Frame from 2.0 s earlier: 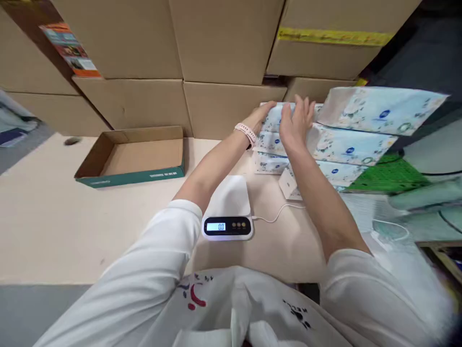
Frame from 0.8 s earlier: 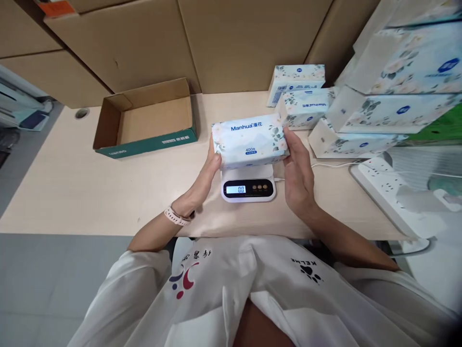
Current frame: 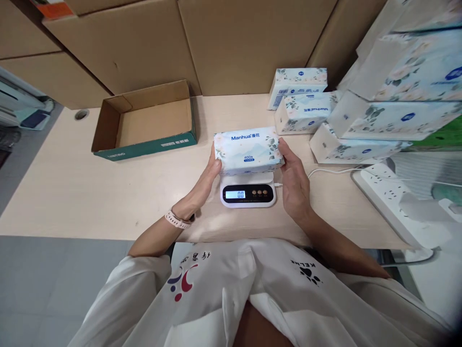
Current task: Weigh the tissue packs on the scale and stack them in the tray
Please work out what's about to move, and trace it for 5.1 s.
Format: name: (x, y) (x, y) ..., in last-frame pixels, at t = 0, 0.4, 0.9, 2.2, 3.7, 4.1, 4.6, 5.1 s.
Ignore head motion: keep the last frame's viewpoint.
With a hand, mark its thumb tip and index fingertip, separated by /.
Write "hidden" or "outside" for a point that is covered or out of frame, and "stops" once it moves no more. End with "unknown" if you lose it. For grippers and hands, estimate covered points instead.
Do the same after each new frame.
Manhua floral tissue pack: (248, 150) (248, 151) (248, 151) (248, 151) (248, 151) (244, 146) (119, 99) (123, 112)
left hand: (217, 161)/(223, 133) (207, 163)/(208, 137) (191, 167)/(197, 136) (194, 167)/(201, 139) (205, 168)/(211, 143) (216, 170)/(220, 139) (98, 96)/(85, 86) (125, 96)/(102, 87)
right hand: (284, 173)/(278, 146) (295, 175)/(297, 144) (320, 174)/(321, 141) (327, 176)/(318, 144) (291, 169)/(290, 135) (267, 172)/(276, 133) (166, 115)/(172, 88) (286, 126)/(287, 99)

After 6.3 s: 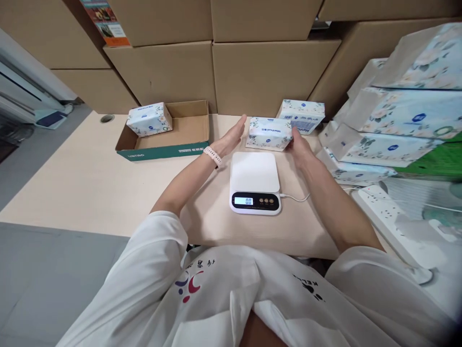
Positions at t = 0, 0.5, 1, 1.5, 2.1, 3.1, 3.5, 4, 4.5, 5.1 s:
Manhua floral tissue pack: (269, 133) (268, 152) (261, 159) (261, 159) (261, 159) (261, 159) (261, 159) (252, 157) (181, 102) (184, 114)
left hand: (250, 111)/(252, 118) (233, 151)/(248, 142) (205, 156)/(222, 146) (209, 157)/(229, 152) (211, 157)/(230, 153) (210, 158)/(231, 153) (210, 159)/(231, 154) (220, 166)/(232, 151) unknown
right hand: (296, 117)/(281, 130) (296, 175)/(284, 148) (325, 166)/(300, 156) (320, 169)/(295, 160) (318, 167)/(293, 162) (320, 167)/(290, 165) (320, 166)/(290, 166) (276, 177)/(276, 151) (194, 117)/(196, 96) (197, 138)/(193, 120)

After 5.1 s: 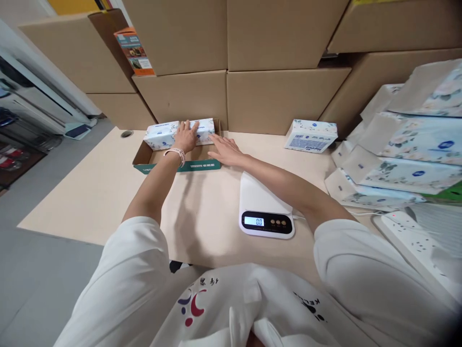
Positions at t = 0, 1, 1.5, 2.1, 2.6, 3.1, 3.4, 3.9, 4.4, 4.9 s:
Manhua floral tissue pack: (311, 136) (307, 133) (273, 169) (273, 176) (274, 181) stops
left hand: (201, 137)/(196, 123) (300, 115)/(305, 121) (227, 178)/(239, 160) (241, 188)/(247, 159) (240, 195)/(243, 167) (229, 190)/(236, 166) (226, 187)/(235, 166) (222, 186)/(232, 166) (223, 184)/(233, 166) (224, 185)/(236, 168)

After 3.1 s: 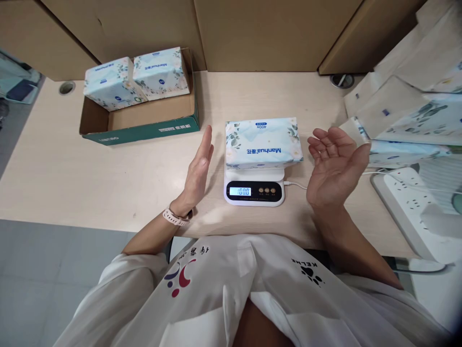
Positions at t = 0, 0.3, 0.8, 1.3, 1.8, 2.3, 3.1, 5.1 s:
Manhua floral tissue pack: (263, 143) (263, 143) (263, 143) (263, 143) (263, 143) (263, 143) (179, 93) (110, 107)
left hand: (201, 163)/(211, 127) (197, 159)/(210, 127) (193, 158)/(207, 127) (192, 155)/(209, 126) (194, 156)/(212, 129) (202, 159)/(217, 134) (178, 145)/(122, 76) (367, 18)/outside
right hand: (385, 139)/(329, 131) (390, 139)/(329, 131) (391, 141)/(329, 132) (392, 141)/(324, 132) (388, 140)/(325, 134) (366, 134)/(315, 135) (206, 105)/(215, 65) (444, 146)/outside

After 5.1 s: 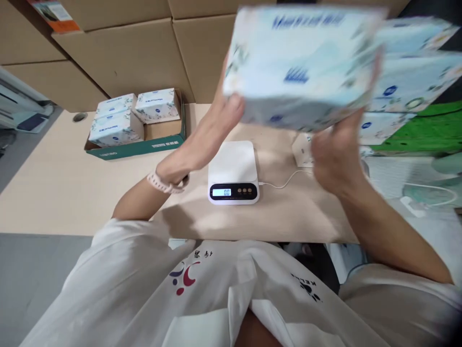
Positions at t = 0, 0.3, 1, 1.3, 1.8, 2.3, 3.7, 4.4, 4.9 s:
Manhua floral tissue pack: (303, 66) (229, 148) (231, 152) (231, 152) (231, 152) (231, 152) (227, 151) (153, 124) (152, 122)
left hand: (245, 78)/(249, 41) (210, 168)/(207, 131) (178, 157)/(192, 139) (178, 156)/(193, 140) (180, 156)/(196, 141) (181, 158)/(203, 145) (192, 162)/(208, 140) (157, 128)/(145, 117) (233, 78)/(244, 66)
right hand: (310, 134)/(369, 46) (247, 174)/(254, 135) (283, 165)/(277, 140) (286, 166)/(276, 142) (287, 167)/(274, 143) (283, 165)/(272, 145) (255, 170)/(256, 142) (154, 133)/(166, 126) unknown

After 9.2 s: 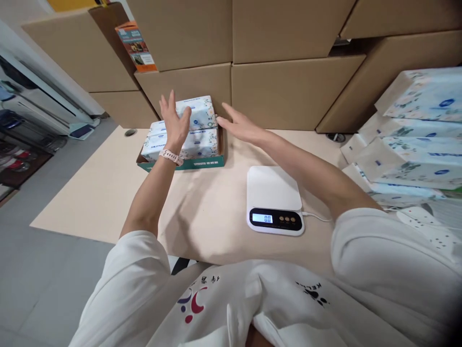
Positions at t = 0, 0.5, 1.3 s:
Manhua floral tissue pack: (415, 162) (415, 162) (283, 175)
left hand: (192, 105)/(178, 84) (365, 137)/(370, 137) (260, 192)/(258, 165)

